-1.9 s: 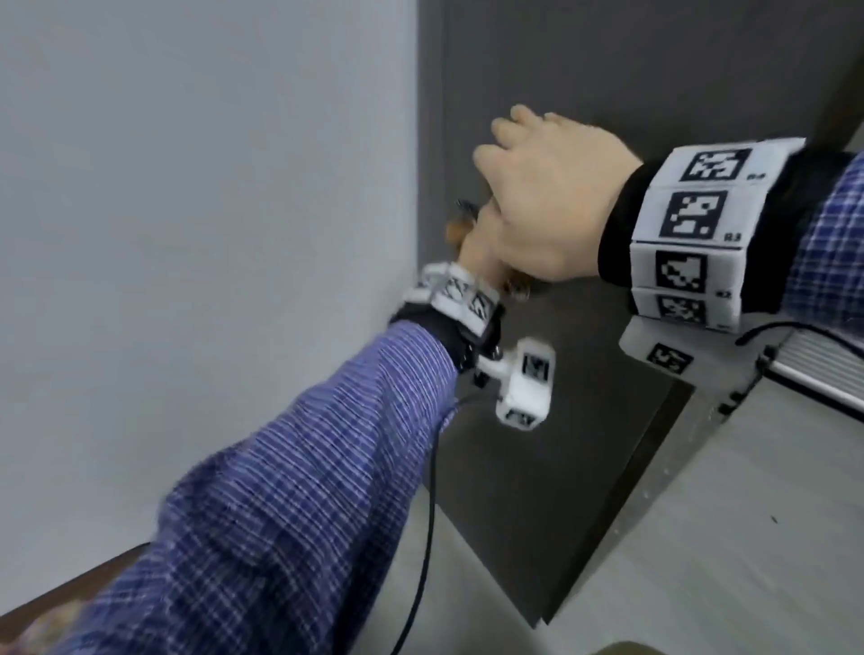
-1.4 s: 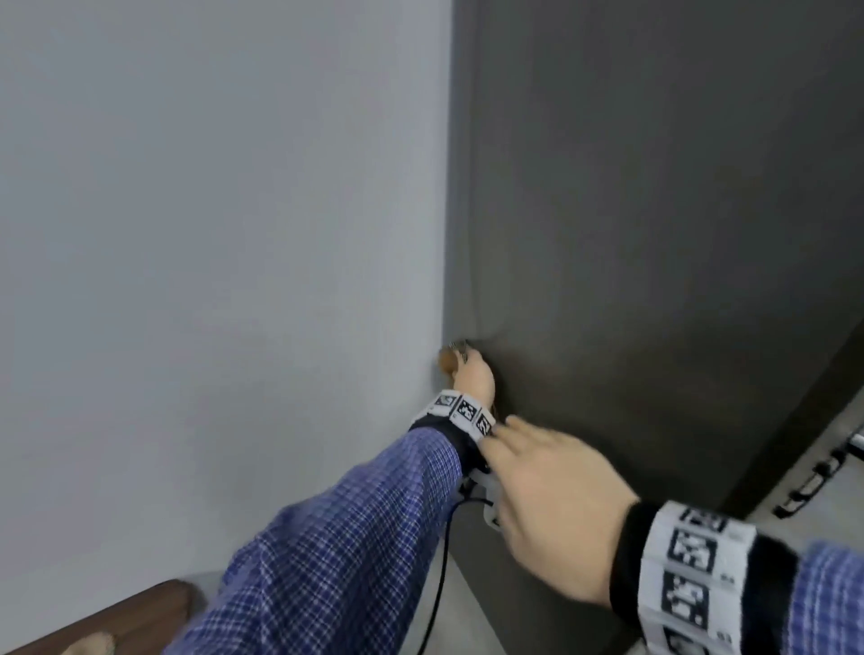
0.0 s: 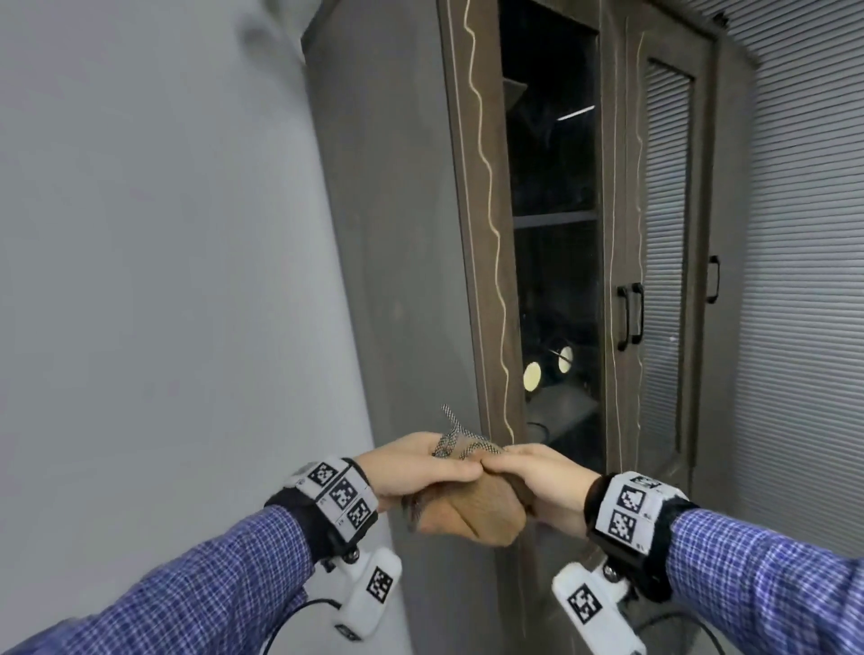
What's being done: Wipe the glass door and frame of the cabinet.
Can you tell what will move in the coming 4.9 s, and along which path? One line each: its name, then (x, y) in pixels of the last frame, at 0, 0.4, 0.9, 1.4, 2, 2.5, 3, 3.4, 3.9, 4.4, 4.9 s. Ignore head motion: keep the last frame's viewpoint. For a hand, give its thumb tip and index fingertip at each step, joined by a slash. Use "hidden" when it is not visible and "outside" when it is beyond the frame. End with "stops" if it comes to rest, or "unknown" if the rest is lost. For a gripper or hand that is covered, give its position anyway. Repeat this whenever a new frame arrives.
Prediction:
brown cleaning cloth: (470, 500) (540, 384) (557, 267) (581, 12) outside outside outside (465, 164) (480, 293) (484, 280) (487, 297)
left hand: (480, 474)/(488, 464) (533, 341)/(532, 355) (560, 207)/(550, 227) (454, 48)/outside (472, 28)/(451, 22) (471, 47)/(452, 36) (436, 31)/(433, 36) (464, 96)/(443, 54) (470, 121)/(443, 73) (453, 131)/(425, 92) (453, 195)/(422, 180)
right hand: (479, 459)/(472, 471) (549, 356)/(531, 364) (576, 224)/(544, 227) (573, 4)/(576, 8) outside outside (488, 5)/outside (500, 187)/(464, 192) (512, 296)/(480, 303) (517, 289)/(487, 290) (510, 321)/(483, 312)

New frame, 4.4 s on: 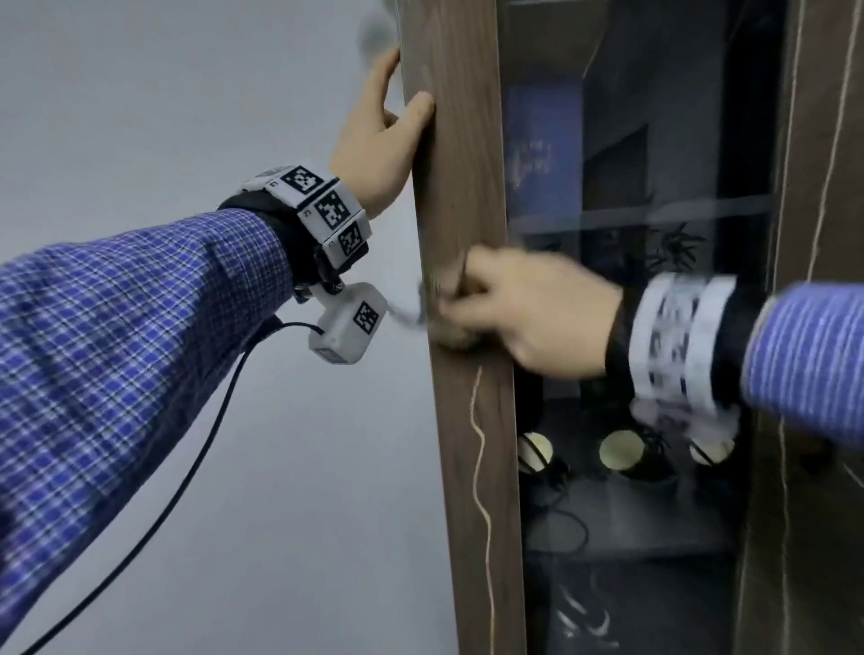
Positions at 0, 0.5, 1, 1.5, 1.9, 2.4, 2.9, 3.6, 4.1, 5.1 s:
brown cleaning cloth: (445, 304) (451, 327) (451, 468) (468, 620) outside outside outside outside outside outside
left hand: (418, 100)/(398, 54) (418, 188)/(404, 170) (468, 401)/(442, 365) (465, 500)/(452, 500) outside/(465, 605) outside outside outside outside outside
right hand: (497, 322)/(455, 318) (486, 366)/(445, 346) (505, 500)/(468, 484) (533, 654)/(492, 638) outside outside outside outside outside outside

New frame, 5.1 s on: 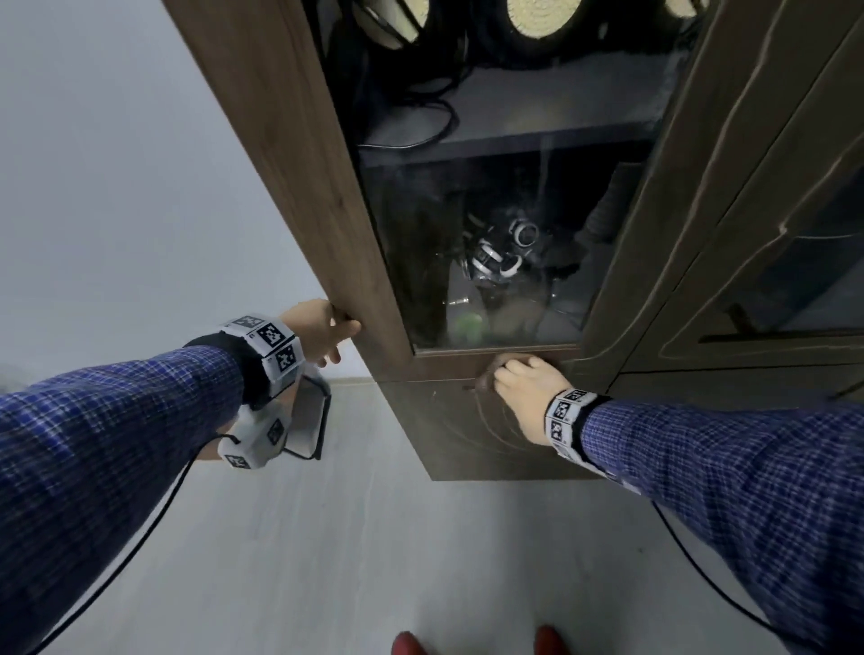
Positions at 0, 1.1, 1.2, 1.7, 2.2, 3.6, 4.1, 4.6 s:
brown cleaning cloth: (494, 375) (616, 343) (620, 325) (658, 217) (656, 218) outside hidden hidden
left hand: (355, 320)/(344, 337) (518, 342)/(501, 323) (534, 338)/(512, 324) (632, 157)/(692, 30) (576, 102)/outside outside outside outside
right hand: (518, 415)/(498, 385) (641, 403)/(613, 360) (647, 382)/(620, 338) (697, 272)/(681, 227) (714, 254)/(679, 229) outside unknown

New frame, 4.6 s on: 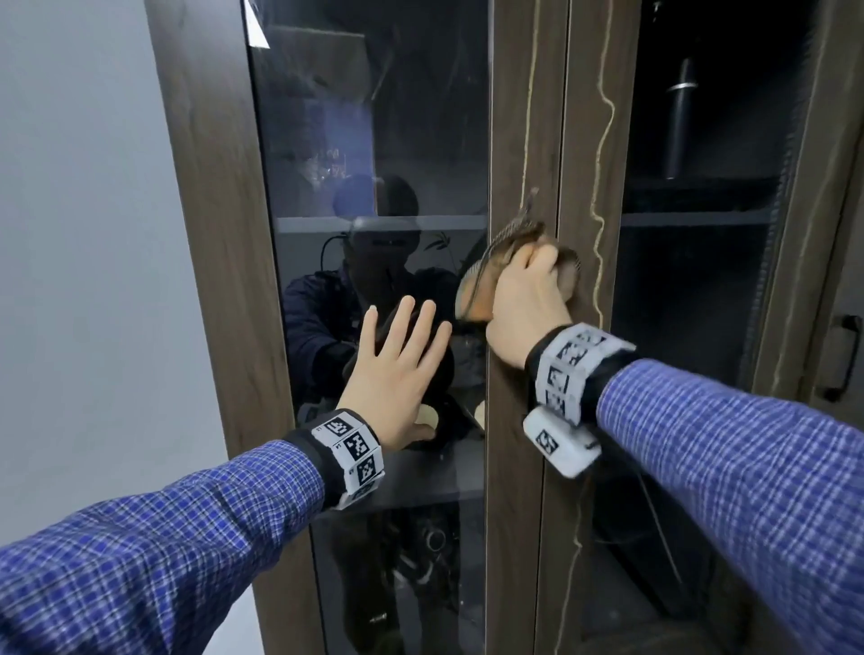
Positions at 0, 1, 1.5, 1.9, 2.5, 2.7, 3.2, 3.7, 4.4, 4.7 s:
brown cleaning cloth: (497, 270) (517, 197) (510, 188) outside (512, 29) outside outside outside outside outside
left hand: (433, 427)/(438, 322) (459, 254)/(432, 141) (447, 218)/(412, 125) (454, 189)/(408, 58) (426, 176)/(380, 34) (404, 163)/(380, 31) (391, 172)/(382, 29) (379, 167)/(369, 28) (337, 176)/(335, 35) (337, 179)/(335, 38)
right hand: (503, 325)/(531, 255) (542, 211)/(522, 152) (537, 199)/(503, 137) (543, 20)/outside (541, 51)/outside outside outside outside outside outside

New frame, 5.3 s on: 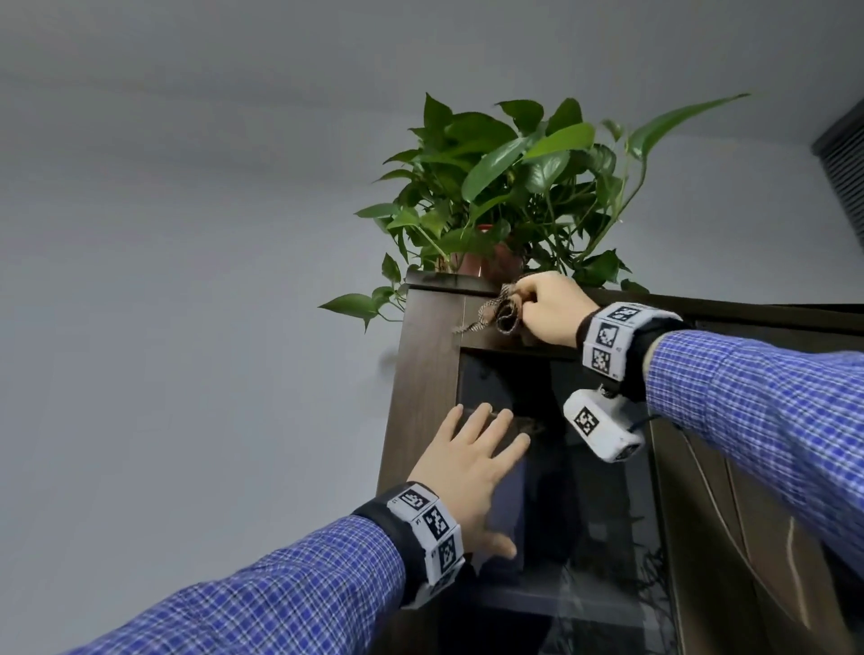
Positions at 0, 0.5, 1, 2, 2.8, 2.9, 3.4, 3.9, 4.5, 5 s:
brown cleaning cloth: (502, 313) (423, 308) (457, 323) (493, 341) (685, 528) (706, 624) (775, 640) (805, 632) outside (810, 635)
left hand: (514, 541)/(525, 426) (511, 553)/(521, 427) (511, 543)/(522, 429) (511, 558)/(522, 439) (602, 593)/(608, 454) (608, 596)/(608, 454) (753, 647)/(735, 588) (737, 577)/(775, 614) (762, 608)/(768, 591) (767, 555)/(753, 602)
right hand: (525, 309)/(514, 320) (423, 303)/(431, 280) (482, 326)/(475, 312) (525, 356)/(516, 336) (720, 539)/(674, 492) (757, 637)/(685, 578) (805, 625)/(760, 573) (807, 596)/(793, 572) (835, 643)/(776, 593) (780, 540)/(755, 553)

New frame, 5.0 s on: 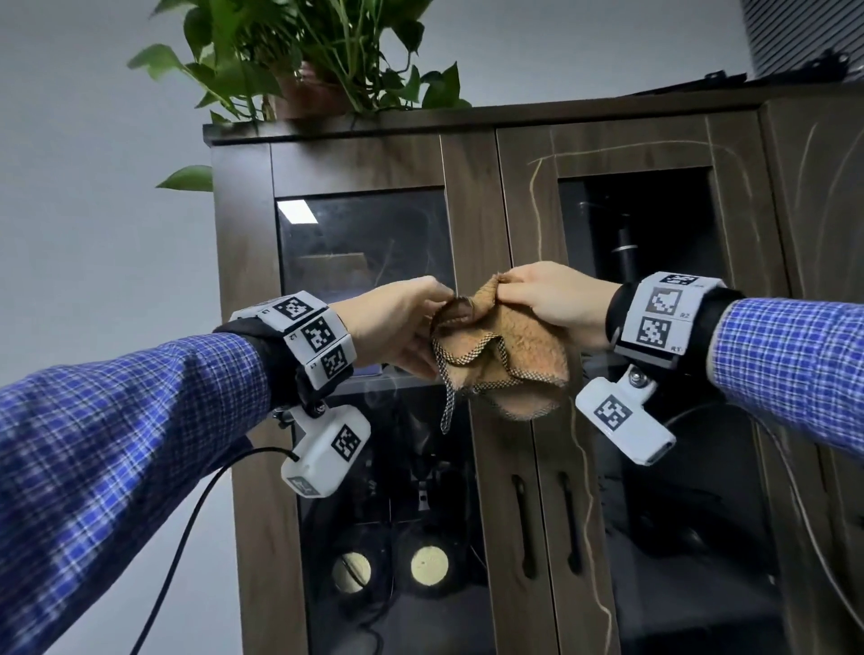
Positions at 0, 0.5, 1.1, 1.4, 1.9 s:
brown cleaning cloth: (499, 351) (486, 383) (475, 382) (463, 391) (482, 370)
left hand: (460, 305)/(469, 340) (450, 291)/(450, 307) (457, 253)/(451, 309) (451, 283)/(444, 314) (430, 272)/(432, 305)
right hand: (491, 296)/(486, 311) (478, 331)/(476, 336) (465, 363)/(473, 363) (464, 392)/(471, 380) (466, 341)/(457, 348)

